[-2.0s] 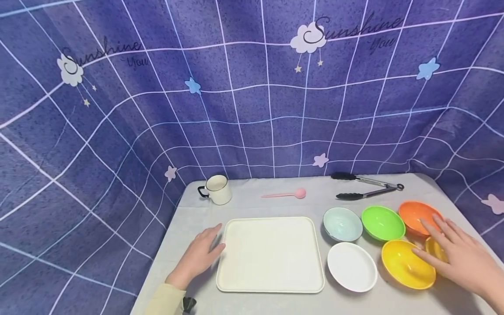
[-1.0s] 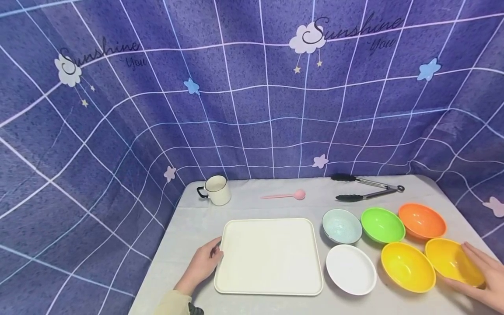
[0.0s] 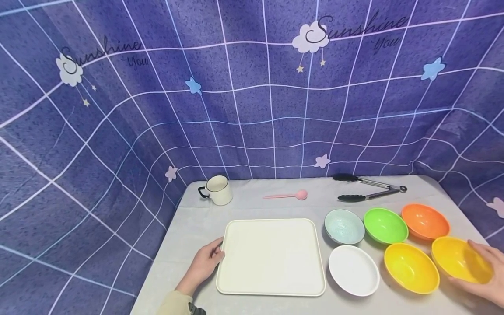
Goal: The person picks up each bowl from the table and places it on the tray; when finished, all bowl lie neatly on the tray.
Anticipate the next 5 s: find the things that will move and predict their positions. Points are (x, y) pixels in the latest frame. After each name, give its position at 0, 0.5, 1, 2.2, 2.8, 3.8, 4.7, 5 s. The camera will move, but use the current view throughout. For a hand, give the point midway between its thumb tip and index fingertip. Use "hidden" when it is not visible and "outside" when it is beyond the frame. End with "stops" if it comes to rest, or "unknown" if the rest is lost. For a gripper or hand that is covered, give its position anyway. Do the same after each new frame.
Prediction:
yellow plastic bowl: (462, 262) (461, 253) (409, 235) (282, 224) (251, 227) (240, 226) stops
right hand: (453, 256) (451, 252) (402, 232) (277, 223) (246, 226) (241, 223) (331, 210) (375, 209)

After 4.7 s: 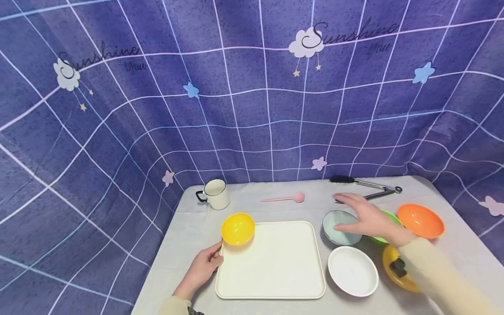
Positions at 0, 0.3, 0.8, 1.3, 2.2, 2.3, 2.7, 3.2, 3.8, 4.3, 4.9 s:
orange plastic bowl: (421, 221) (421, 221) (421, 221) (418, 220) (429, 216) (429, 215) (417, 212) (364, 215) (305, 233) (275, 251) (251, 268)
right hand: (329, 211) (372, 210) (406, 219) (410, 221) (421, 218) (422, 217) (408, 214) (354, 215) (297, 233) (267, 253) (242, 269)

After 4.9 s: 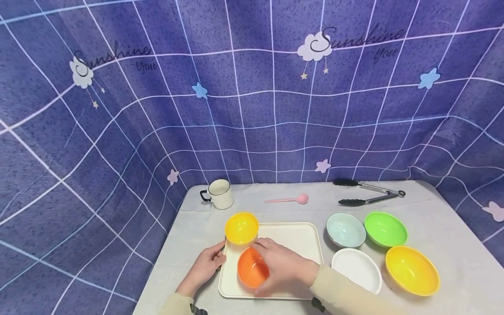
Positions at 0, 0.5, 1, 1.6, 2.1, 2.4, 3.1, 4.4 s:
orange plastic bowl: (254, 268) (237, 277) stops
yellow plastic bowl: (413, 271) (413, 271) (413, 271) (413, 271) (413, 271) (413, 271) (412, 271) (358, 232)
right hand: (246, 268) (228, 276) (230, 271) (298, 253) (376, 252) (397, 264) (399, 269) (346, 230)

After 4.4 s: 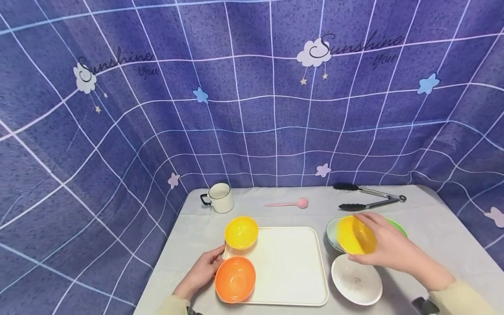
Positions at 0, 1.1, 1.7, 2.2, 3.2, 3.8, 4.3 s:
yellow plastic bowl: (358, 236) (283, 231) (274, 232) stops
right hand: (346, 235) (275, 231) (266, 232) (294, 221) (375, 232) (379, 231) (386, 228)

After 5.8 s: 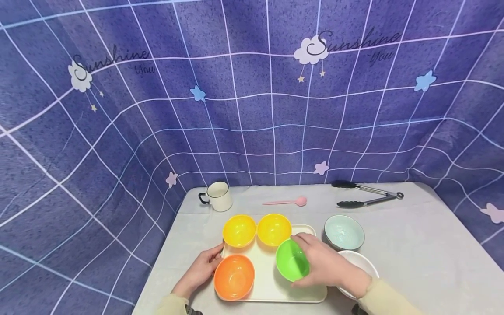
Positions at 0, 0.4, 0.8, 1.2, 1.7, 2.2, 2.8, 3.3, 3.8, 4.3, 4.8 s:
green plastic bowl: (295, 261) (280, 273) (273, 276) stops
white shallow bowl: (354, 274) (354, 274) (354, 274) (354, 274) (354, 274) (354, 274) (353, 275) (350, 270) (331, 269) (314, 274) (311, 277)
right hand: (287, 260) (270, 272) (264, 276) (262, 276) (306, 265) (349, 274) (349, 276) (345, 271) (325, 270) (308, 273) (306, 275)

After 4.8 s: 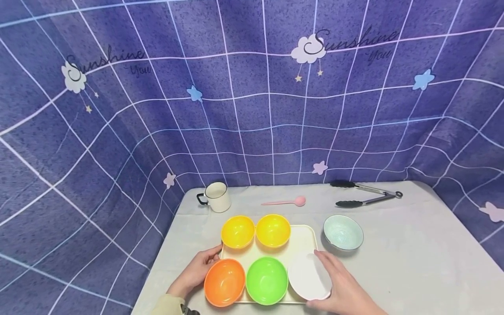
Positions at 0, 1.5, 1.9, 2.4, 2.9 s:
pale blue ceramic bowl: (343, 233) (341, 232) (340, 231) (332, 227) (308, 226)
right hand: (305, 276) (335, 231) (334, 230) (325, 226) (302, 227)

